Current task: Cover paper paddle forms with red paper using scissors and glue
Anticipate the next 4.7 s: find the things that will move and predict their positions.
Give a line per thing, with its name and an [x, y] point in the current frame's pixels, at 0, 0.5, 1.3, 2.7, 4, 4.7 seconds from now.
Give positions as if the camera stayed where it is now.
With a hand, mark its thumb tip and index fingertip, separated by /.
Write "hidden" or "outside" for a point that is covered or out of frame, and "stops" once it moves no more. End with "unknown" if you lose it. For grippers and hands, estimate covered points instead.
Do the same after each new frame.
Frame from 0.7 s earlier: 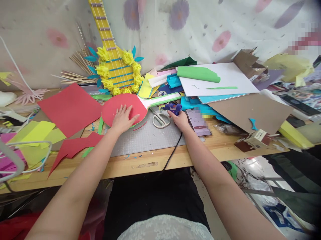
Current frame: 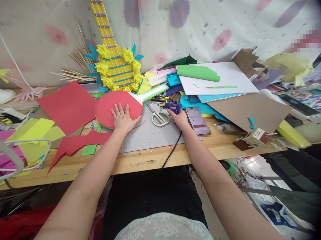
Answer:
left hand: [140, 117]/[127, 105] [128, 110]/[125, 105] [135, 115]/[127, 106] [144, 107]/[137, 99] [98, 106]/[101, 110] [84, 111]/[84, 107]
right hand: [167, 109]/[169, 112] [166, 110]/[169, 111] [169, 109]/[172, 110] [170, 109]/[173, 110] [168, 112]/[176, 104] [134, 112]/[141, 106]

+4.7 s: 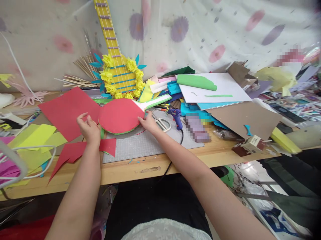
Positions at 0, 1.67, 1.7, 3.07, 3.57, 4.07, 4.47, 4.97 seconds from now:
red and green paper paddle: [124, 115] [107, 128] [107, 128] [99, 126] [101, 125] [101, 126] [72, 108] [86, 115]
rectangular red paper sheet: [70, 112] [80, 99] [80, 99] [136, 117] [134, 114] [136, 113] [126, 103] [120, 98]
right hand: [137, 118]/[143, 112] [124, 139]/[120, 130] [124, 139]/[120, 130] [154, 111]/[145, 112] unknown

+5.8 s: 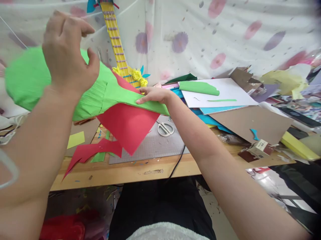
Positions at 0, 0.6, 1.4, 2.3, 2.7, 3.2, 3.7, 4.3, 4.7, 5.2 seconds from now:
red and green paper paddle: [80, 93] [108, 124] [103, 126] [99, 128] [100, 128] [102, 128] [102, 129] [103, 128] [106, 128] [102, 129]
rectangular red paper sheet: [128, 119] [134, 140] [138, 138] [138, 138] [138, 138] [138, 138] [138, 138] [138, 138] [142, 138] [144, 138]
white-handled scissors: [164, 127] [164, 127] [164, 127] [159, 120] [147, 116] [150, 116] stops
left hand: [92, 61]/[93, 33] [129, 130]/[132, 132] [138, 136]/[140, 138] [130, 126]/[130, 125] [135, 133]/[135, 129] [135, 132]/[137, 129] [134, 130]/[136, 129] [134, 130]/[136, 127] [136, 132]/[138, 128] [145, 139]/[146, 124]
right hand: [135, 104]/[133, 100] [137, 130]/[136, 119] [131, 131]/[129, 124] [164, 121]/[161, 117] [153, 116]/[149, 114] [152, 124]/[148, 123] [150, 137]/[148, 129] [147, 138]/[146, 125] [154, 140]/[150, 127] [148, 136]/[146, 126]

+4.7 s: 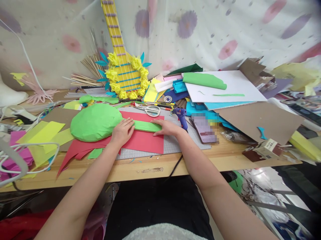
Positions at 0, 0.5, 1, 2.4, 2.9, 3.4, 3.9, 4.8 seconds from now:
red and green paper paddle: [101, 123] [97, 123] [97, 123] [98, 129] stops
white-handled scissors: [150, 110] [150, 110] [150, 110] [150, 110] [150, 110] [150, 110] [148, 109] [148, 102]
left hand: [135, 127]/[136, 123] [144, 135]/[145, 119] [153, 137]/[156, 120] [141, 134]/[144, 126] [136, 125]/[140, 121] [130, 122]/[132, 117] [140, 118]/[140, 114] [139, 119]/[139, 114]
right hand: [154, 136]/[150, 122] [147, 132]/[145, 121] [148, 132]/[145, 122] [151, 133]/[150, 124] [151, 134]/[149, 123] [151, 134]/[150, 123] [151, 114]/[150, 109] [144, 119]/[144, 116]

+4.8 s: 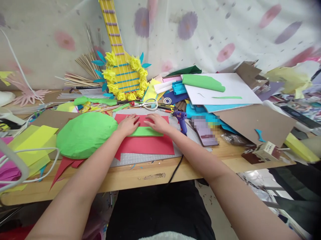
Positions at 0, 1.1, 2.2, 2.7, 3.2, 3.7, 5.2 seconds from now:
red and green paper paddle: [93, 133] [93, 125] [97, 128] stops
white-handled scissors: [147, 105] [147, 105] [147, 105] [147, 105] [147, 105] [146, 105] [138, 108]
left hand: [139, 122]/[138, 116] [124, 131]/[125, 123] [133, 126]/[135, 124] stops
right hand: [144, 122]/[144, 119] [148, 132]/[148, 122] [150, 132]/[149, 123] [150, 131]/[149, 123] [159, 104]/[159, 103] [153, 104]/[152, 104] [146, 107]/[147, 113]

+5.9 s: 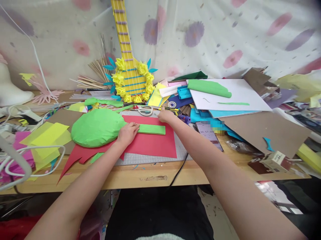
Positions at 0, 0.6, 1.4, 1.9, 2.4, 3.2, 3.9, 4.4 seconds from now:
red pen with white top: hidden [138, 109] [132, 113] [129, 115] [132, 117] [145, 117] [168, 118] [171, 117]
right hand: [158, 116]/[160, 110] [134, 110]/[136, 110] unknown

